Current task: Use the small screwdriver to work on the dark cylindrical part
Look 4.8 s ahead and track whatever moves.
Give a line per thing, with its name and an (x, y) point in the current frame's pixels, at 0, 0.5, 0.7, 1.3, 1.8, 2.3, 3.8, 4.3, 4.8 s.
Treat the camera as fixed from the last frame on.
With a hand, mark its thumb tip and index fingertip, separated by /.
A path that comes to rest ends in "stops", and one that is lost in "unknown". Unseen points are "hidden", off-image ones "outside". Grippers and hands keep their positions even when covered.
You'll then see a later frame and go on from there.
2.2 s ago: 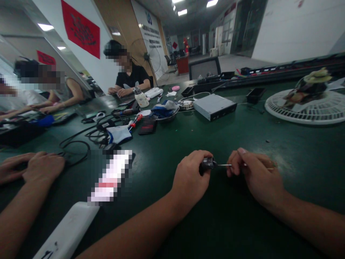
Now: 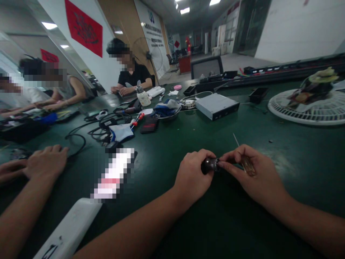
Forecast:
dark cylindrical part with metal rim: (210, 165) (209, 162) (202, 157) (203, 161) (205, 162) stops
small screwdriver with amber handle: (244, 155) (245, 153) (248, 156) (244, 165) (245, 164) (243, 161) (243, 160) (244, 163) (252, 157)
left hand: (212, 169)/(216, 161) (211, 166)/(213, 158) (206, 162)/(207, 151) (204, 165)/(208, 157) (205, 165)/(210, 159) (205, 164)/(211, 158) (206, 164)/(210, 159) (208, 167)/(212, 161) (210, 167)/(212, 156)
right hand: (222, 163)/(237, 165) (229, 153)/(229, 151) (251, 150)/(230, 154) (244, 154)/(227, 170) (239, 153)/(227, 168) (236, 151)/(225, 164) (234, 150)/(225, 164) (237, 149)/(230, 168) (246, 146)/(235, 158)

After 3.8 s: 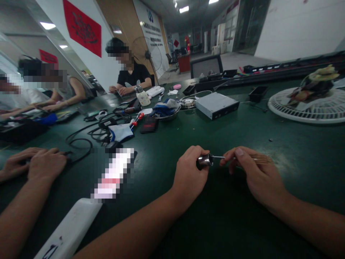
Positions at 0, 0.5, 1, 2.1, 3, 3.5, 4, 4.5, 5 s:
dark cylindrical part with metal rim: (204, 161) (208, 163) (206, 161) (209, 161) (212, 163) (204, 161) stops
small screwdriver with amber handle: (243, 159) (244, 162) (252, 156) (244, 149) (242, 151) (244, 166) stops
left hand: (205, 163)/(209, 158) (208, 166)/(212, 160) (209, 166)/(211, 156) (214, 165)/(217, 154) (217, 166)/(220, 156) (206, 165)/(208, 158) (205, 165)/(208, 159) (206, 165)/(210, 159) (206, 164)/(211, 159)
right hand: (234, 149)/(224, 163) (236, 148)/(229, 167) (245, 145)/(234, 157) (223, 159)/(236, 153) (231, 151)/(229, 149) (263, 150)/(233, 173) (247, 150)/(233, 173) (240, 152)/(234, 173) (241, 151)/(236, 173)

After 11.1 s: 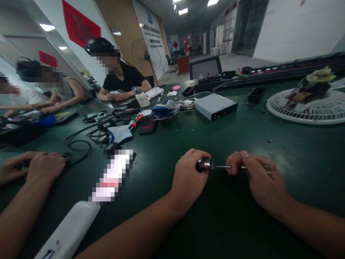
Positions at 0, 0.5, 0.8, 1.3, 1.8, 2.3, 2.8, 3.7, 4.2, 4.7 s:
small screwdriver with amber handle: (244, 168) (245, 166) (243, 166) (240, 157) (234, 157) (243, 150) (242, 154) (246, 161) (243, 165) (241, 164)
small black round cap: hidden hidden hidden (221, 169) (219, 165) (218, 160) hidden hidden hidden hidden
left hand: (206, 167)/(212, 160) (207, 167)/(212, 159) (207, 166)/(213, 159) (201, 163)/(207, 151) (205, 164)/(206, 150) (212, 169)/(215, 161) (212, 167)/(216, 163) (202, 165)/(206, 156) (204, 166)/(209, 159) (204, 166)/(209, 158)
right hand: (240, 150)/(234, 173) (242, 148)/(235, 172) (239, 150)/(232, 171) (226, 156)/(222, 160) (222, 170)/(229, 167) (222, 162)/(237, 160) (221, 162)/(235, 161) (255, 148)/(230, 163) (242, 149)/(232, 172) (237, 149)/(231, 170)

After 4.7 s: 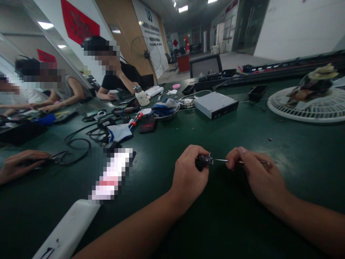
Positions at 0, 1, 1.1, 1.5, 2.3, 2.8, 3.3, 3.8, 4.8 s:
small screwdriver with amber handle: (241, 162) (230, 160) (230, 159) (241, 151) (241, 152) (242, 162) (242, 163) (245, 156) (243, 153)
left hand: (204, 164)/(209, 157) (204, 161)/(204, 152) (203, 162)/(204, 152) (209, 166)/(213, 159) (206, 165)/(210, 157) (206, 167)/(208, 159) (204, 166)/(208, 158) (204, 160)/(203, 149) (207, 166)/(211, 157)
right hand: (237, 147)/(231, 169) (224, 168)/(222, 166) (225, 168)/(224, 166) (221, 162)/(235, 159) (232, 149)/(224, 151) (241, 147)/(226, 167) (237, 147)/(228, 168) (231, 151)/(227, 161) (222, 162)/(236, 160)

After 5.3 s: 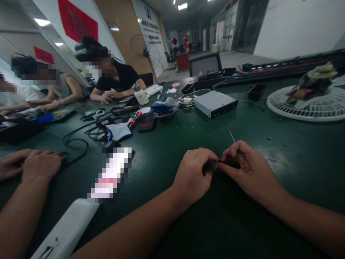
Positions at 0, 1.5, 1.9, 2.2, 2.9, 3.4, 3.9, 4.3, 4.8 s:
dark cylindrical part with metal rim: (210, 165) (204, 161) (203, 160) (203, 160) (200, 153) (203, 152) (203, 155) (203, 155) (207, 162)
small screwdriver with amber handle: (240, 153) (243, 163) (243, 161) (242, 158) (227, 157) (240, 152) (231, 156) (239, 154) (243, 152)
left hand: (209, 169)/(217, 162) (204, 165)/(209, 158) (204, 164)/(209, 156) (202, 164)/(209, 157) (203, 157)/(204, 145) (207, 157)/(207, 142) (207, 159)/(208, 146) (207, 162)/(207, 149) (211, 167)/(212, 158)
right hand: (218, 163)/(232, 159) (235, 147)/(232, 171) (238, 145)/(233, 167) (236, 143)/(231, 164) (220, 169)/(220, 165) (226, 162)/(233, 156) (223, 167)/(224, 163) (220, 161)/(233, 159) (221, 160)/(236, 157)

